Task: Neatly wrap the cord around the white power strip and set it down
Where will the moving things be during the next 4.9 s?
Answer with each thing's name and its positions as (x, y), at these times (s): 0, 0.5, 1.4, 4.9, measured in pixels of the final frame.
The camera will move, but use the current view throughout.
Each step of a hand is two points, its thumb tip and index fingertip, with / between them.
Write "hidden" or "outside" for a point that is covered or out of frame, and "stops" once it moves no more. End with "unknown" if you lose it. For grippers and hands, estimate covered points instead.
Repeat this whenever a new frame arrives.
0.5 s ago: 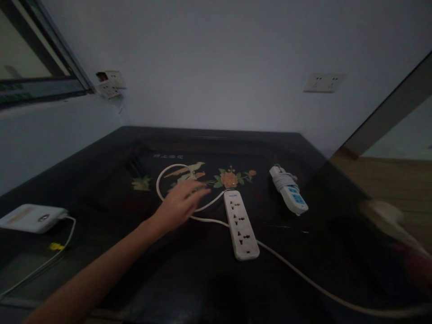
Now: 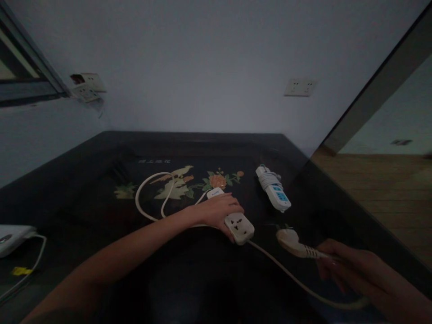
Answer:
white power strip with cord: (230, 216) (219, 190) (215, 145) (197, 202)
left hand: (235, 239)/(244, 215) (237, 203)/(230, 186) (210, 158)/(215, 139) (203, 205)/(203, 189)
right hand: (317, 259)/(322, 281) (316, 279)/(304, 270) (268, 238)/(267, 248) unknown

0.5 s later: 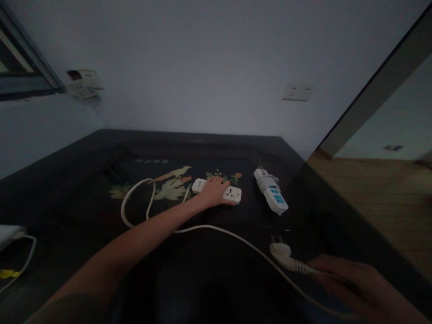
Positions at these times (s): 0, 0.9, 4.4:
white power strip with cord: (217, 192) (215, 147) (196, 205)
left hand: (235, 206)/(228, 188) (209, 160)/(215, 141) (201, 206)/(201, 190)
right hand: (313, 282)/(301, 274) (267, 241)/(265, 251) unknown

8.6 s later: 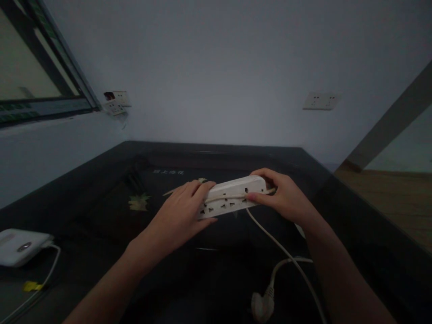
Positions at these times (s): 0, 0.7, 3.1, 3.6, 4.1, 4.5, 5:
white power strip with cord: (228, 197) (231, 206) (261, 222) (256, 210) (237, 187) (215, 171) (222, 191)
left hand: (211, 216)/(216, 187) (224, 211)/(227, 204) (244, 250)/(243, 229) (235, 242)/(236, 220) (221, 214)/(219, 196) (209, 190)/(208, 177) (225, 204)/(224, 189)
right hand: (246, 196)/(248, 182) (254, 192)/(252, 176) unknown

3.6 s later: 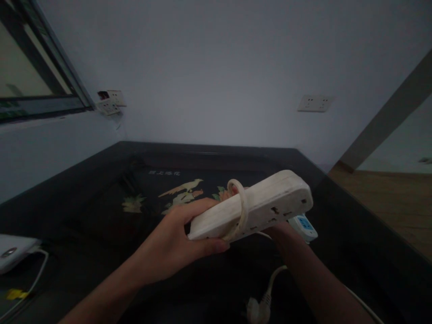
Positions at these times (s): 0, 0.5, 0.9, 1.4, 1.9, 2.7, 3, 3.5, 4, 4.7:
white power strip with cord: (250, 211) (231, 188) (209, 172) (216, 192) (238, 232) (235, 223) (231, 221) (229, 222) (232, 221) (238, 230)
left hand: (227, 243)/(230, 221) (214, 215)/(213, 197) (202, 191)/(202, 178) (218, 205)/(217, 189) (239, 255)/(244, 217) (235, 236)/(240, 213) (234, 230)/(235, 207) (234, 230)/(234, 212) (234, 235)/(238, 210) (235, 247)/(243, 224)
right hand: (237, 192)/(230, 200) (232, 191)/(242, 206) (228, 186)/(228, 198) (230, 189)/(229, 199) (260, 167)/(253, 165) (281, 159)/(276, 156) (282, 160)/(277, 157) (282, 160)/(277, 157) (293, 161)/(295, 160) (308, 160)/(295, 162)

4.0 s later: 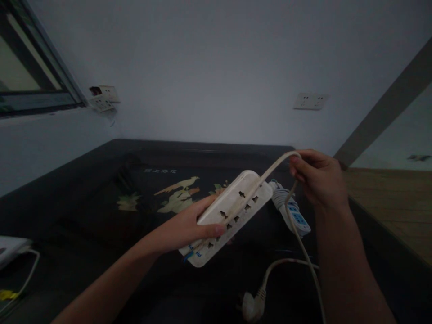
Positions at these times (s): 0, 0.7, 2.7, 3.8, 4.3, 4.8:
white power strip with cord: (227, 217) (233, 225) (205, 196) (194, 180) (272, 254) (226, 210)
left hand: (228, 229)/(233, 206) (229, 241)/(238, 219) (200, 213)/(212, 203) (188, 185)/(204, 187) (231, 293)/(250, 268) (221, 226)/(227, 213)
right hand: (287, 157)/(289, 156) (301, 155)/(288, 158) unknown

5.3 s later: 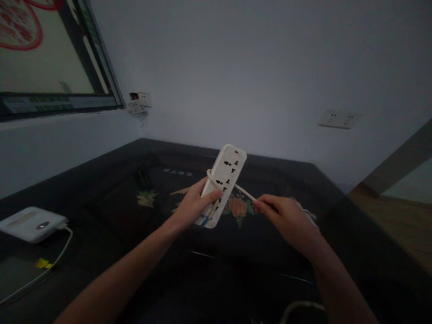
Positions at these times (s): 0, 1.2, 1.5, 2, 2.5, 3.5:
white power strip with cord: (221, 185) (228, 205) (237, 229) (268, 282) (281, 246) (241, 209)
left hand: (224, 190)/(223, 185) (223, 216)/(219, 208) (230, 243)/(230, 224) (242, 284)/(247, 266) (264, 284)/(264, 247) (243, 223)/(244, 209)
right hand: (254, 202)/(255, 215) (258, 221)/(260, 224) (260, 202)/(264, 203) (260, 207)/(262, 210) unknown

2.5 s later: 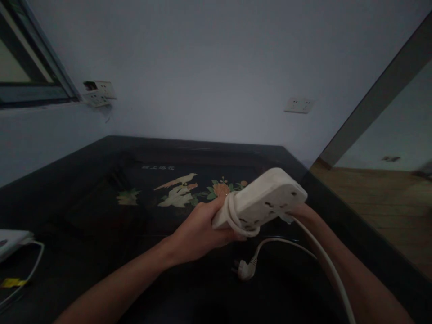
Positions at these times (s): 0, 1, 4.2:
white power strip with cord: (255, 205) (223, 186) (242, 197)
left hand: (244, 234)/(243, 210) (225, 195)/(226, 186) (237, 237)/(234, 193)

